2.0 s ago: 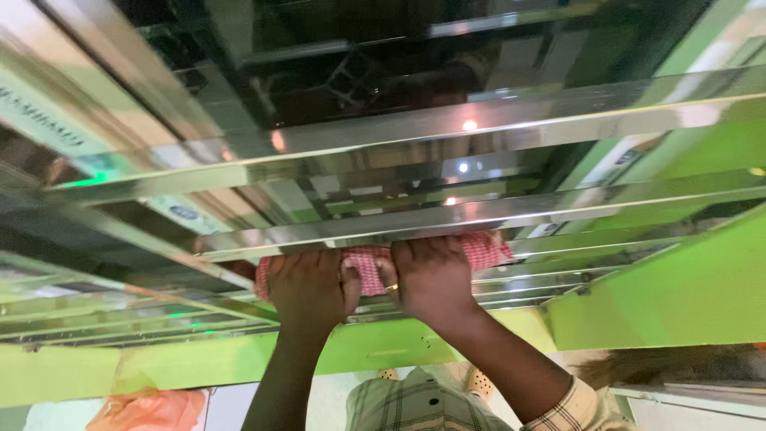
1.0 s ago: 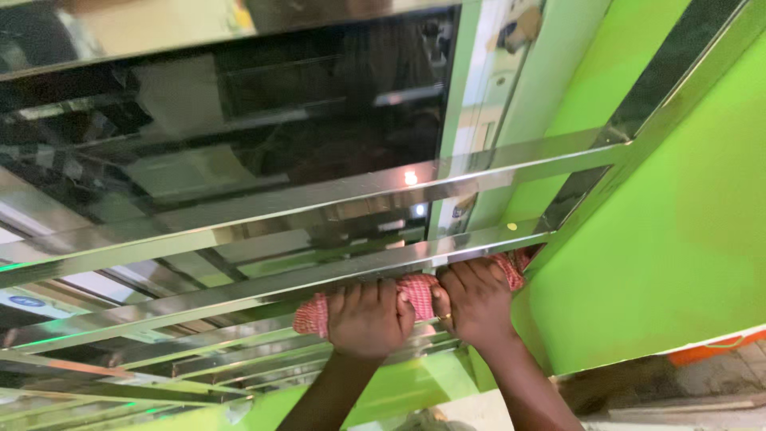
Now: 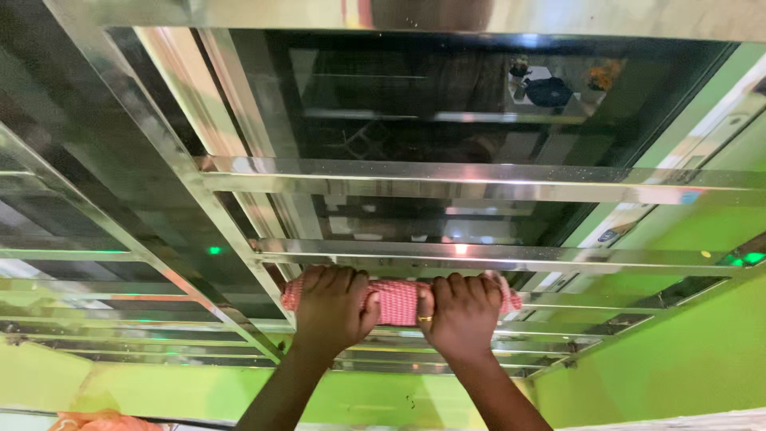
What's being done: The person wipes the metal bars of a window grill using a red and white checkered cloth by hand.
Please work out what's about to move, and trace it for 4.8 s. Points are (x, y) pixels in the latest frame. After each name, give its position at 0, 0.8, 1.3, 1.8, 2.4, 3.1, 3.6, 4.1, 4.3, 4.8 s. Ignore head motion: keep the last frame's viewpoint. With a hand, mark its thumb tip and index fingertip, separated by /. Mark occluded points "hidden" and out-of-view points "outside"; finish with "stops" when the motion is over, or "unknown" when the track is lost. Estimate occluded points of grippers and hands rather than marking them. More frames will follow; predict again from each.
red and white checkered cloth: (400, 300) (421, 294) (489, 299) (489, 307) (404, 294) (407, 291) (443, 297) (473, 300) (488, 306) (422, 312)
left hand: (378, 296)/(364, 285) (397, 291)/(380, 283) (476, 293)/(457, 284) (483, 312)/(467, 283) (397, 296)/(378, 273) (400, 287)/(376, 262) (433, 291)/(407, 274) (470, 302)/(445, 272) (479, 315)/(453, 277) (402, 317)/(383, 288)
right hand: (426, 285)/(439, 288) (416, 298)/(433, 280) (488, 299)/(505, 285) (506, 300)/(524, 299) (419, 289)/(440, 288) (421, 295)/(442, 279) (454, 300)/(479, 289) (499, 296)/(514, 293) (511, 299)/(527, 293) (453, 300)/(461, 303)

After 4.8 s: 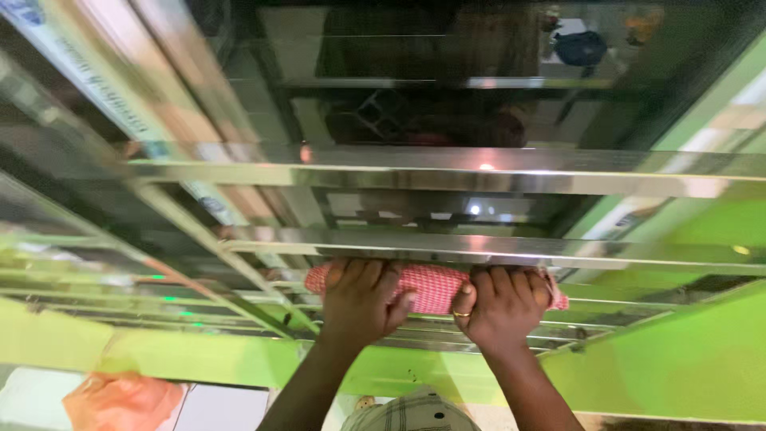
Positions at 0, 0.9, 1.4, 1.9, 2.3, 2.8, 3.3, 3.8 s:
red and white checkered cloth: (434, 289) (389, 275) (443, 276) (497, 282) (497, 288) (393, 276) (393, 272) (373, 275)
left hand: (414, 292)/(395, 262) (360, 260)/(349, 247) (419, 263)/(402, 262) (482, 284)/(474, 254) (482, 298)/(473, 258) (379, 273)/(367, 253) (371, 272)/(348, 243) (346, 262)/(325, 245)
right hand: (467, 278)/(475, 281) (381, 277)/(401, 263) (441, 282)/(461, 263) (496, 288)/(519, 266) (517, 278)/(532, 277) (413, 267)/(432, 269) (405, 266)/(423, 255) (375, 278)/(398, 266)

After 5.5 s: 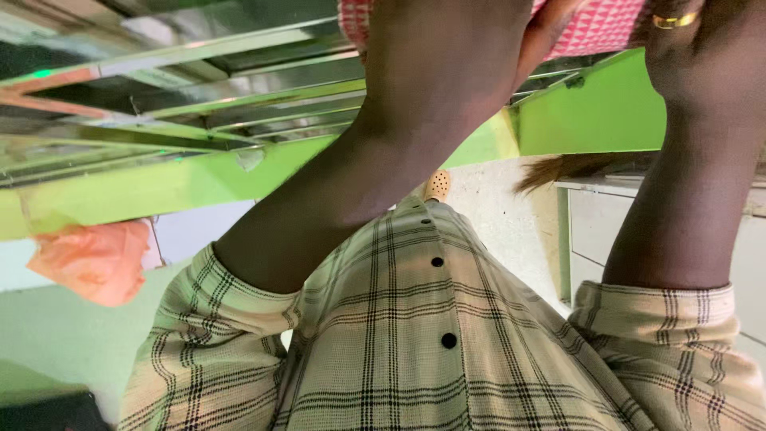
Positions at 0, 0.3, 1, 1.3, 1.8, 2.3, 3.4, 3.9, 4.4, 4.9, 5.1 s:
red and white checkered cloth: hidden outside outside outside (365, 35) (301, 73) (480, 13) (517, 10) (366, 36) (356, 17) (355, 19)

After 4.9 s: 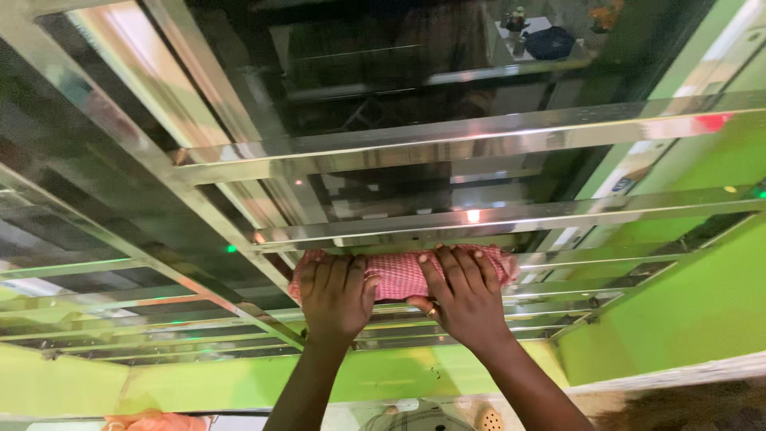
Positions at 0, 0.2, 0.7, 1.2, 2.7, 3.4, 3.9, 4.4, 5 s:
red and white checkered cloth: (401, 274) (400, 274) (440, 267) (425, 268) (498, 253) (414, 233) (379, 240) (427, 229) (535, 232)
left hand: (379, 275)/(361, 258) (375, 271)/(362, 259) (407, 286)/(395, 265) (403, 276)/(378, 254) (457, 287)/(448, 261) (376, 250)/(354, 227) (328, 250)/(311, 224) (388, 240)/(373, 215) (516, 257)/(506, 222)
right hand: (409, 295)/(427, 256) (445, 287)/(432, 257) (486, 285)/(471, 255) (463, 296)/(453, 263) (546, 296)/(556, 251) (437, 251)/(459, 206) (391, 259)/(404, 216) (440, 248)/(457, 211) (554, 249)/(581, 204)

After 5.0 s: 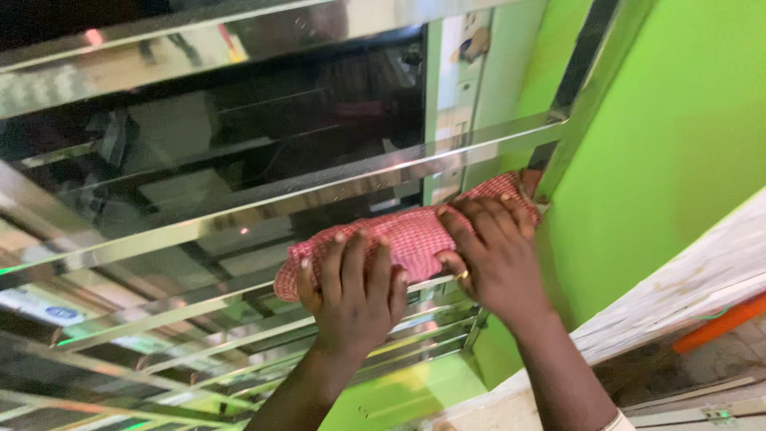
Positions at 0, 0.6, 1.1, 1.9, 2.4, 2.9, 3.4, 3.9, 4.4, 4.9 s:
red and white checkered cloth: (410, 242) (413, 243) (308, 271) (290, 287) (391, 250) (418, 260) (436, 278) (350, 314) (289, 325) (312, 318)
left hand: (400, 269)/(382, 239) (399, 263)/(380, 237) (284, 291)/(260, 265) (248, 296)/(229, 278) (360, 261)/(335, 243) (390, 285)/(386, 279) (417, 301)/(404, 275) (326, 334)/(305, 309) (256, 337)/(243, 308) (287, 321)/(271, 307)
right hand: (432, 253)/(444, 209) (451, 231)/(456, 211) (335, 266)/(351, 232) (284, 297)/(301, 261) (384, 259)/(399, 224) (446, 259)/(439, 244) (457, 284)/(453, 255) (355, 312)/(370, 283) (283, 333)/(292, 296) (300, 328)/(313, 292)

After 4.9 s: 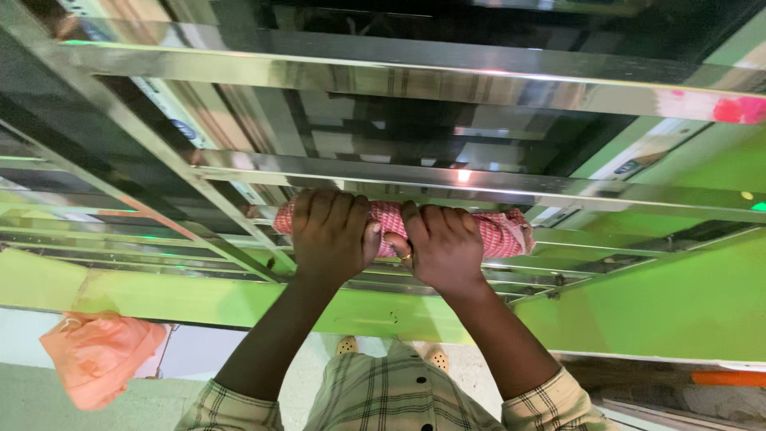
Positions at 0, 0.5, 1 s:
red and white checkered cloth: (401, 227) (484, 229) (515, 231)
left hand: (377, 220)/(362, 199) (462, 222)/(440, 210) (498, 238)/(486, 199)
right hand: (386, 232)/(409, 202) (471, 234)/(496, 211) (515, 236)/(543, 212)

